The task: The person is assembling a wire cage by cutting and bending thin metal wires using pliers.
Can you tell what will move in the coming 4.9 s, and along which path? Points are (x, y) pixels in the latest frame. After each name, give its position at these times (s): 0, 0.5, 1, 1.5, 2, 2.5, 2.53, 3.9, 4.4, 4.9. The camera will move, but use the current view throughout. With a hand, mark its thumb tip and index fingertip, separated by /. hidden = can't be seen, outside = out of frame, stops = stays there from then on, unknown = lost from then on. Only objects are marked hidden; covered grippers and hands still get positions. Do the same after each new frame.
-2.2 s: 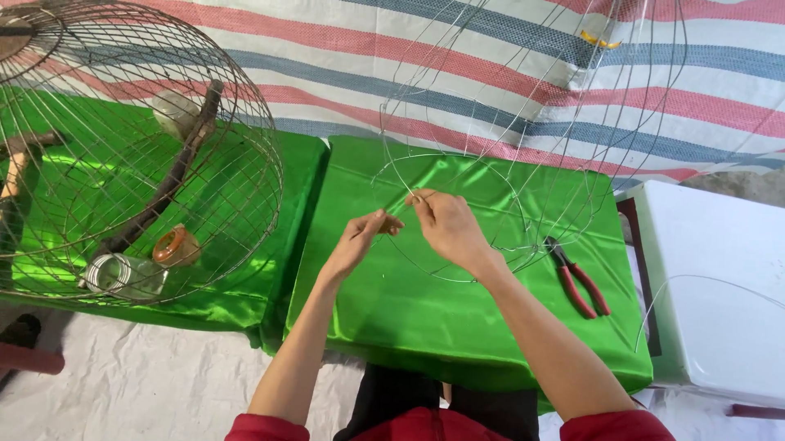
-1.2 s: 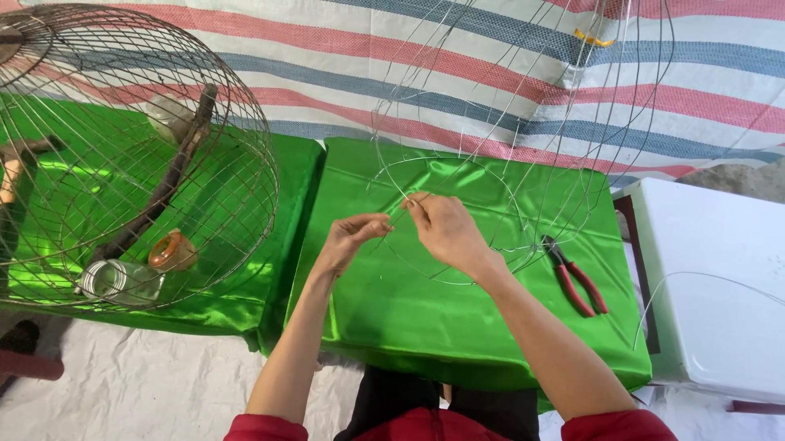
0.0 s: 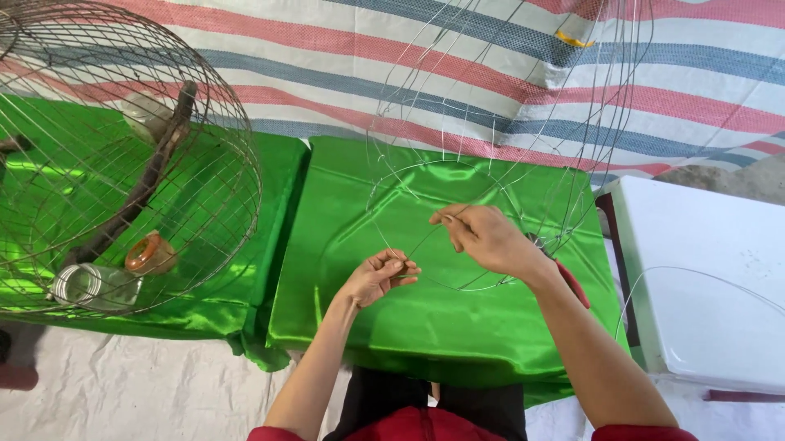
left hand: (401, 264)/(404, 257) (399, 265)/(403, 258) (399, 265)/(403, 259) (401, 261)/(402, 257) (399, 251)/(401, 246) (394, 244)/(396, 239) (394, 244)/(396, 239) (392, 253)/(395, 244) (388, 255)/(390, 247) (388, 256)/(389, 249)
right hand: (445, 221)/(441, 244) (439, 225)/(426, 239) (442, 222)/(428, 228) (448, 217)/(436, 216) (450, 276)/(438, 269) (399, 242)/(396, 242) (399, 241)/(395, 242) (399, 251)/(395, 243) (463, 238)/(464, 213) (446, 200)/(432, 207)

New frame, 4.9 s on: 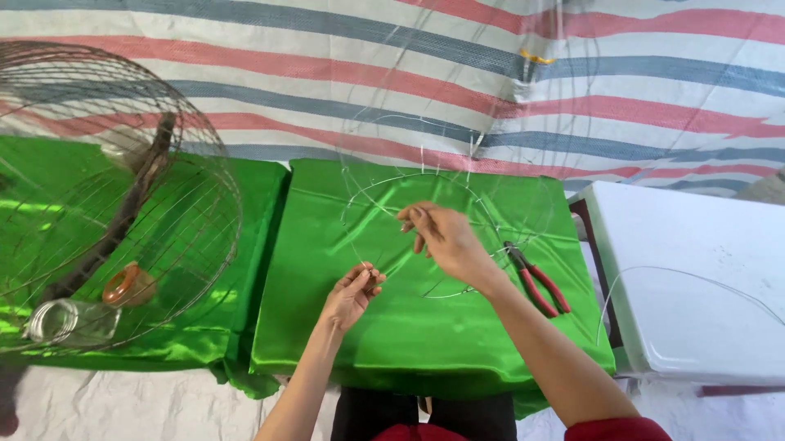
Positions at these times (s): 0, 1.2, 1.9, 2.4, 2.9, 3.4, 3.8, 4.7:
unfinished silver wire cage frame: (460, 147) (452, 142) (460, 111) (497, 131) (496, 122) (503, 128) (500, 122) (543, 118)
left hand: (368, 272)/(369, 265) (356, 278)/(360, 270) (354, 252)/(359, 242) (323, 234)/(329, 224) (315, 226)/(320, 215) (327, 223)/(333, 212) (326, 195)/(333, 186) (389, 144)/(397, 138)
right hand: (415, 214)/(403, 221) (563, 158)/(545, 167) (586, 152)/(573, 131) (577, 170)/(578, 143) (563, 179)/(564, 156) (565, 187)/(565, 166) (550, 195)/(547, 180) (591, 227)/(583, 219)

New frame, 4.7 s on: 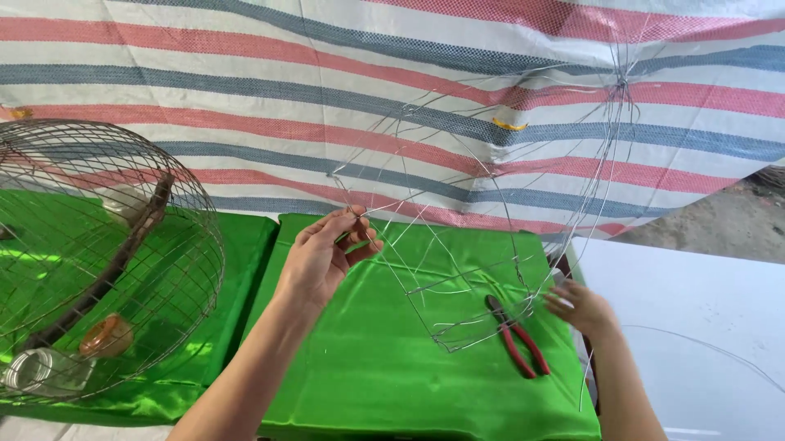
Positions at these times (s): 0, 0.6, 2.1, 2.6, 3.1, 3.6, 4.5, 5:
unfinished silver wire cage frame: (491, 196) (507, 229) (454, 228) (452, 229) (458, 220) (470, 224) (430, 191) (453, 194)
left hand: (351, 217)/(360, 211) (441, 154)/(453, 158) (398, 198)/(419, 180) (407, 180)/(414, 183) (409, 153)/(423, 158) (414, 159)/(428, 165) (341, 129)/(354, 134) (368, 134)/(383, 139)
right hand: (570, 289)/(564, 281) (512, 177)/(488, 160) (441, 210)/(419, 194) (441, 204)/(434, 204) (527, 164)/(508, 140) (560, 321)/(574, 271) (537, 291)/(555, 269) (532, 324)/(545, 302)

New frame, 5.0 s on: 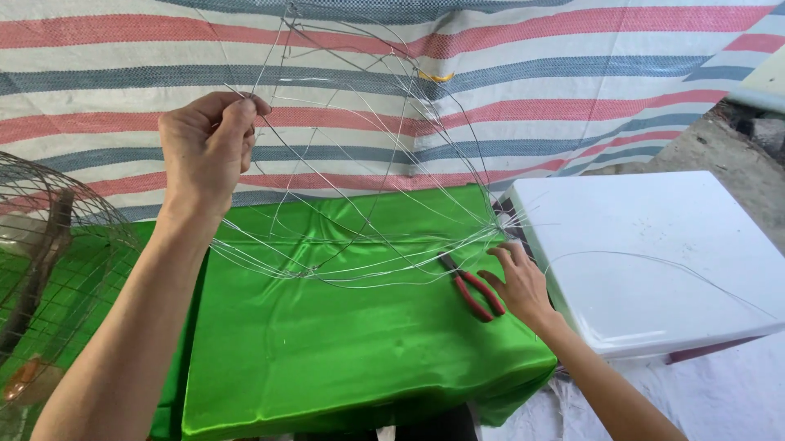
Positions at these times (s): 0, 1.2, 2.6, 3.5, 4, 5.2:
unfinished silver wire cage frame: (362, 162) (365, 177) (357, 190) (343, 201) (345, 204) (350, 203)
left hand: (247, 109)/(267, 112) (255, 154)/(274, 160) (263, 169)/(287, 178) (263, 199)/(278, 200) (261, 217)/(280, 206) (267, 203)/(274, 211)
right hand: (483, 275)/(491, 252) (488, 258)/(493, 239) (493, 284)/(493, 260) (292, 218)/(257, 185) (293, 223)/(260, 186) (292, 232)/(261, 188)

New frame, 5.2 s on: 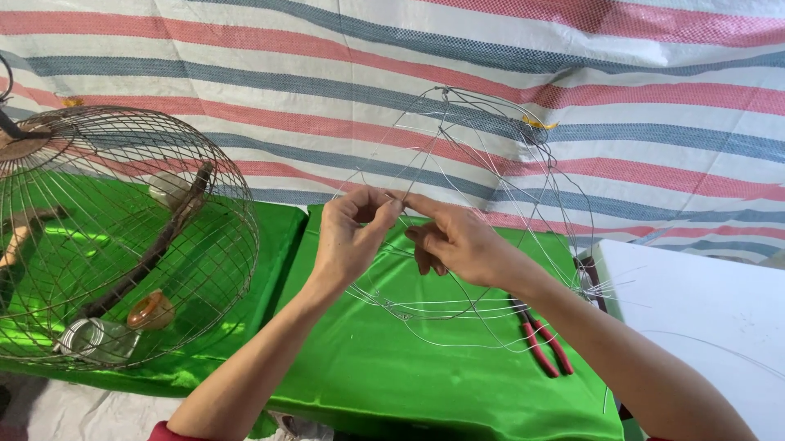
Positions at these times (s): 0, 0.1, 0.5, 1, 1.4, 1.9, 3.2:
unfinished silver wire cage frame: (469, 223) (470, 222) (471, 223) (470, 222) (476, 226) (498, 215) (463, 214)
left hand: (396, 207)/(398, 216) (398, 205)/(401, 215) (398, 207)/(398, 219) (397, 199)/(397, 215) (388, 193)/(381, 213) (403, 158)/(401, 175) (388, 241)/(385, 250)
right hand: (414, 236)/(394, 193) (416, 235)/(396, 192) (414, 241)/(391, 193) (413, 233)/(392, 191) (528, 270)/(505, 230) (578, 337)/(564, 318) (523, 345)/(548, 331)

